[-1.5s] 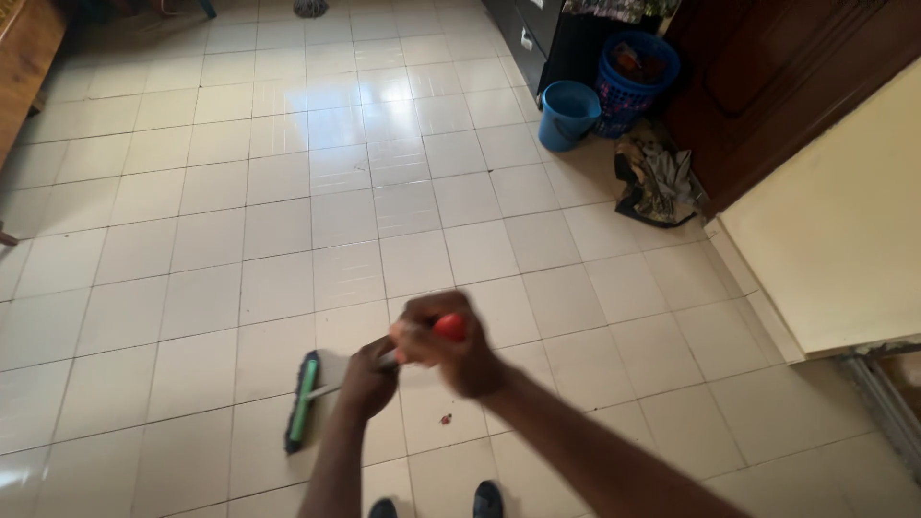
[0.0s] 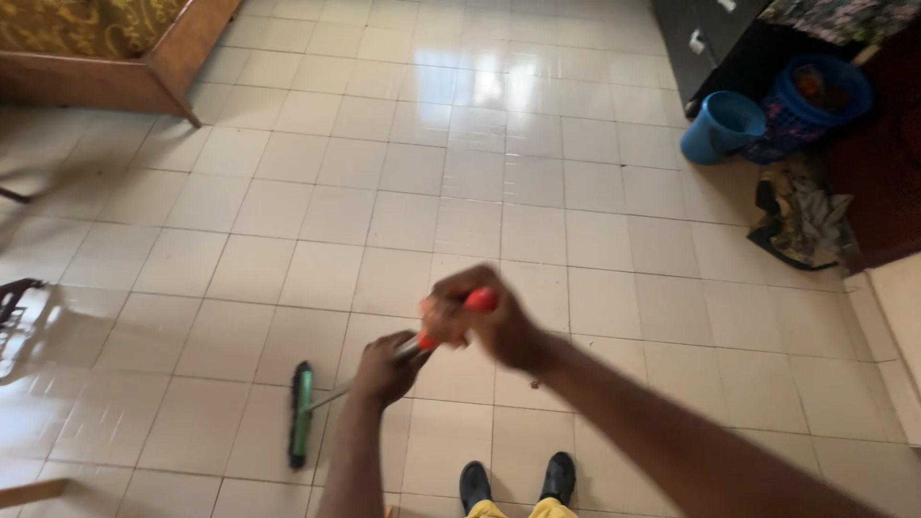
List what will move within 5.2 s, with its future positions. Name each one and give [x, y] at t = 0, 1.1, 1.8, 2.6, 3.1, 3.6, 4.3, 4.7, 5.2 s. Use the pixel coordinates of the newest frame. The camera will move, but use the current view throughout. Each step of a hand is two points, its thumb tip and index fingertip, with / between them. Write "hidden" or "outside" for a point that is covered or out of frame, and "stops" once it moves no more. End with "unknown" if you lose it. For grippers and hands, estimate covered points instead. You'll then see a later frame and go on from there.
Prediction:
green broom with red-tipped metal handle: [403, 353] [373, 374] [690, 359] [619, 474] outside outside outside outside outside
left hand: [431, 351]/[421, 346] [382, 367]/[376, 350] [655, 350]/[647, 319] [576, 432]/[574, 419] [605, 494]/[605, 497] outside outside outside outside
right hand: [432, 308]/[471, 331] [387, 341]/[418, 367] [844, 301]/[899, 347] [779, 469]/[834, 510] outside outside outside outside outside

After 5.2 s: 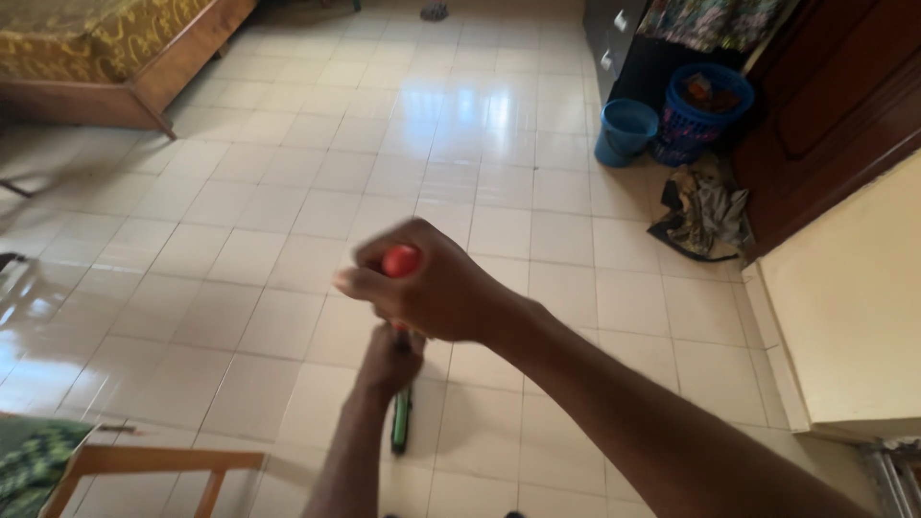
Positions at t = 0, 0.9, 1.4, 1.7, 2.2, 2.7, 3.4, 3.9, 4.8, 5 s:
green broom with red-tipped metal handle: [401, 341] [377, 238] [388, 160] [347, 146] [381, 177] [467, 127] [335, 91] [343, 122] [340, 91] [346, 111]
left hand: [419, 327]/[422, 335] [404, 263]/[409, 260] [434, 193]/[437, 206] [383, 184]/[390, 193] [399, 207]/[399, 202] [488, 166]/[494, 166] [360, 138]/[360, 140] [361, 162]/[376, 152] [356, 133]/[368, 132] [358, 151]/[366, 152]
right hand: [337, 282]/[394, 309] [402, 149]/[409, 188] [351, 37]/[372, 77] [317, 11]/[335, 59] [391, 101]/[403, 130] [484, 21]/[497, 50] outside/[349, 21] [361, 40]/[357, 69] outside/[345, 25] [359, 30]/[365, 58]

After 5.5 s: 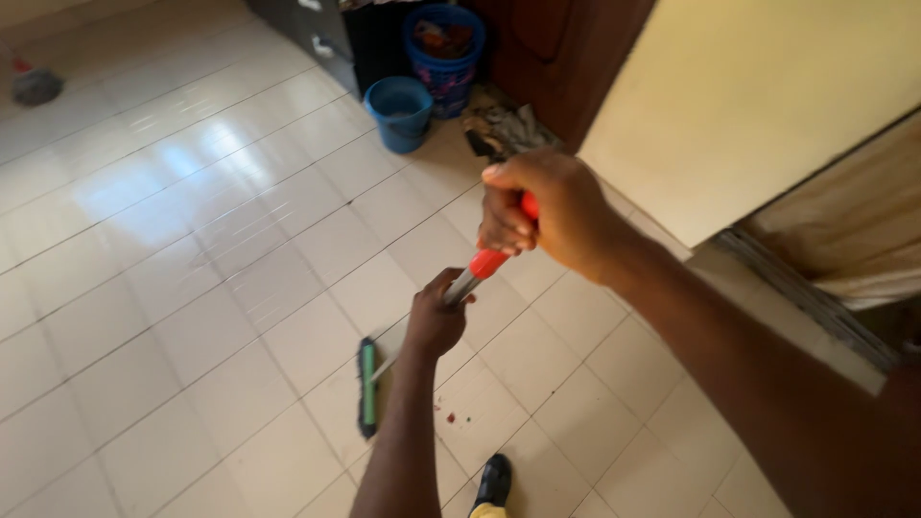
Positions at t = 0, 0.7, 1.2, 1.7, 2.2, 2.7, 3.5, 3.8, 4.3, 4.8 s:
green broom with red-tipped metal handle: [456, 291] [387, 275] [341, 275] [338, 200] [191, 188] [286, 255] [419, 184] [294, 186] [183, 204] [242, 124]
left hand: [460, 295]/[470, 276] [397, 284]/[404, 276] [363, 292]/[366, 273] [394, 230]/[401, 223] [272, 212]/[267, 227] [323, 273]/[325, 258] [447, 218]/[447, 223] [327, 218]/[332, 216] [222, 233]/[235, 226] [305, 163]/[312, 157]
right hand: [496, 167]/[538, 222] [388, 158]/[432, 221] [347, 193]/[379, 235] [303, 69]/[323, 120] [70, 66]/[124, 99] [279, 186]/[306, 223] [440, 57]/[460, 114] [298, 95]/[314, 144] [157, 140]/[172, 172] outside/[188, 40]

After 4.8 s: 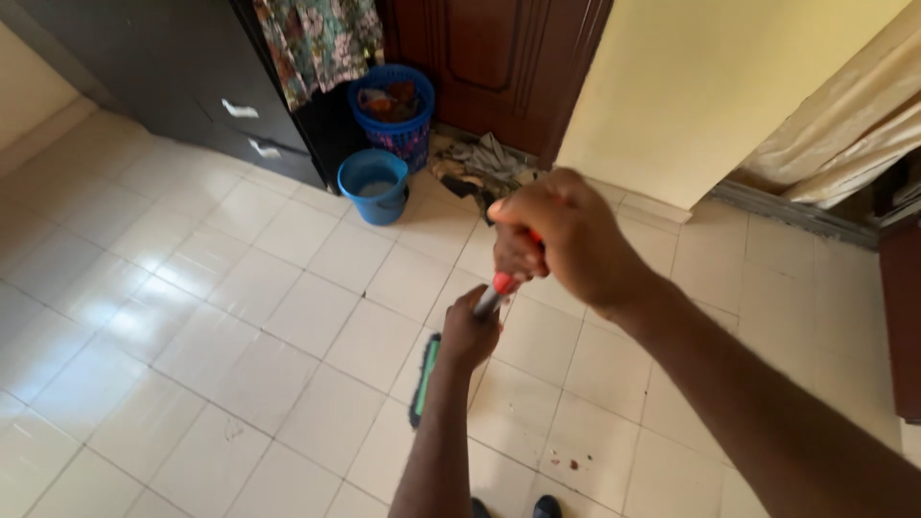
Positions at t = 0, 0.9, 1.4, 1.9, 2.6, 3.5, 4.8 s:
green broom with red-tipped metal handle: [485, 305] [507, 322] [554, 253] [351, 244] [418, 193] [296, 221] [552, 262]
left hand: [493, 305]/[496, 293] [503, 325]/[490, 300] [545, 264]/[538, 266] [356, 271]/[366, 263] [447, 221]/[448, 219] [322, 249]/[327, 240] [528, 277]/[522, 277]
right hand: [502, 206]/[550, 257] [562, 269]/[591, 303] [608, 170]/[645, 207] [381, 144]/[391, 202] [453, 85]/[467, 124] [293, 163]/[312, 185] [662, 152]/[644, 234]

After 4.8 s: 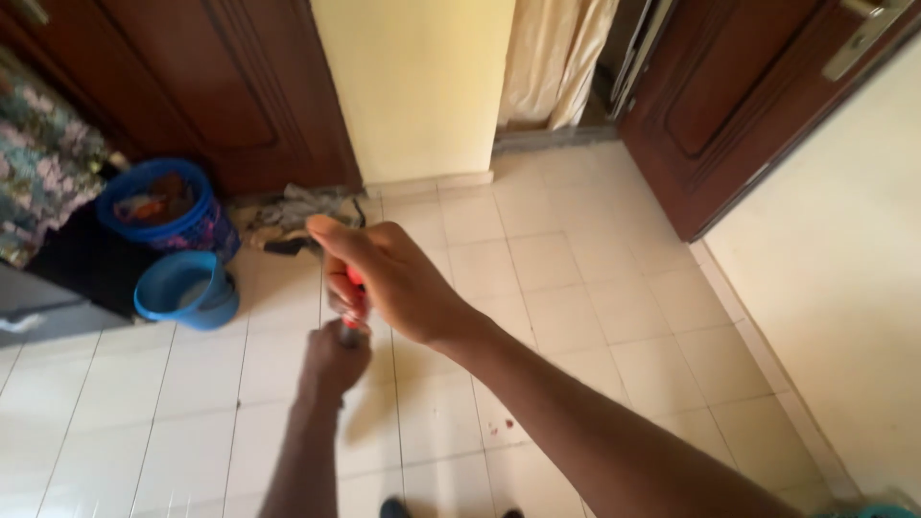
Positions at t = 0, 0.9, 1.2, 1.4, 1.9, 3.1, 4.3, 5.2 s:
green broom with red-tipped metal handle: [350, 331] [369, 256] [395, 222] [359, 201] [257, 262] [559, 358] [552, 269] [431, 277]
left hand: [365, 336]/[362, 336] [382, 279]/[398, 260] [423, 247]/[434, 233] [405, 229]/[410, 227] [292, 284]/[293, 272] [555, 347]/[539, 354] [552, 288]/[551, 276] [440, 294]/[424, 291]
right hand: [326, 223]/[366, 300] [389, 172]/[406, 214] [369, 121]/[400, 161] [292, 88]/[335, 142] [256, 158]/[282, 221] [626, 297]/[632, 360] [602, 155]/[628, 202] [458, 179]/[479, 213]

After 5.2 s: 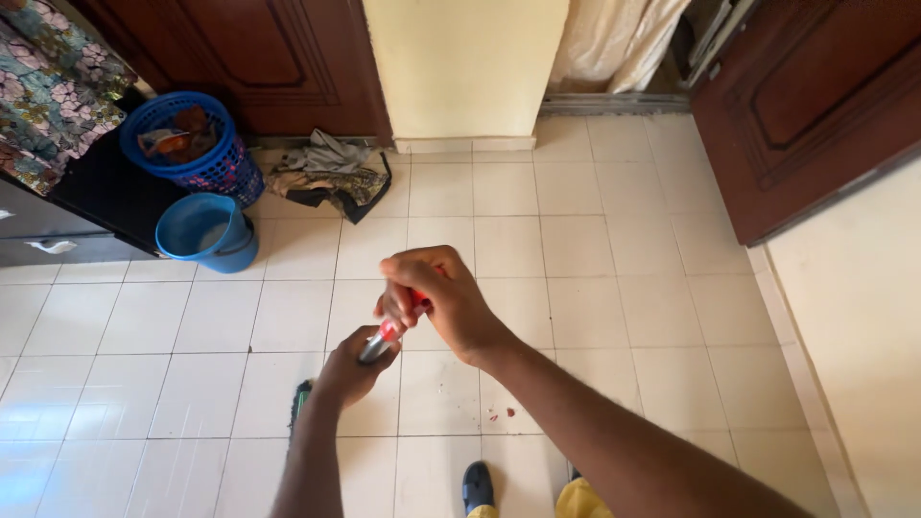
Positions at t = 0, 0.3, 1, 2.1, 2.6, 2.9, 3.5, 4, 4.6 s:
green broom with red-tipped metal handle: [373, 350] [453, 338] [628, 272] [471, 364] [409, 346] [313, 428] [375, 486] [604, 310] [670, 443]
left hand: [401, 345]/[386, 335] [466, 342]/[455, 329] [604, 272]/[586, 299] [471, 359]/[471, 350] [439, 314]/[441, 340] [358, 385]/[358, 414] [400, 447]/[386, 443] [585, 304]/[570, 306] [555, 379]/[522, 353]
right hand: [390, 263]/[417, 313] [491, 261]/[520, 292] [709, 169]/[728, 198] [501, 301]/[543, 329] [334, 317]/[390, 341] [233, 419]/[292, 440] [360, 452]/[417, 454] [673, 239]/[726, 256] [761, 469]/[778, 458]

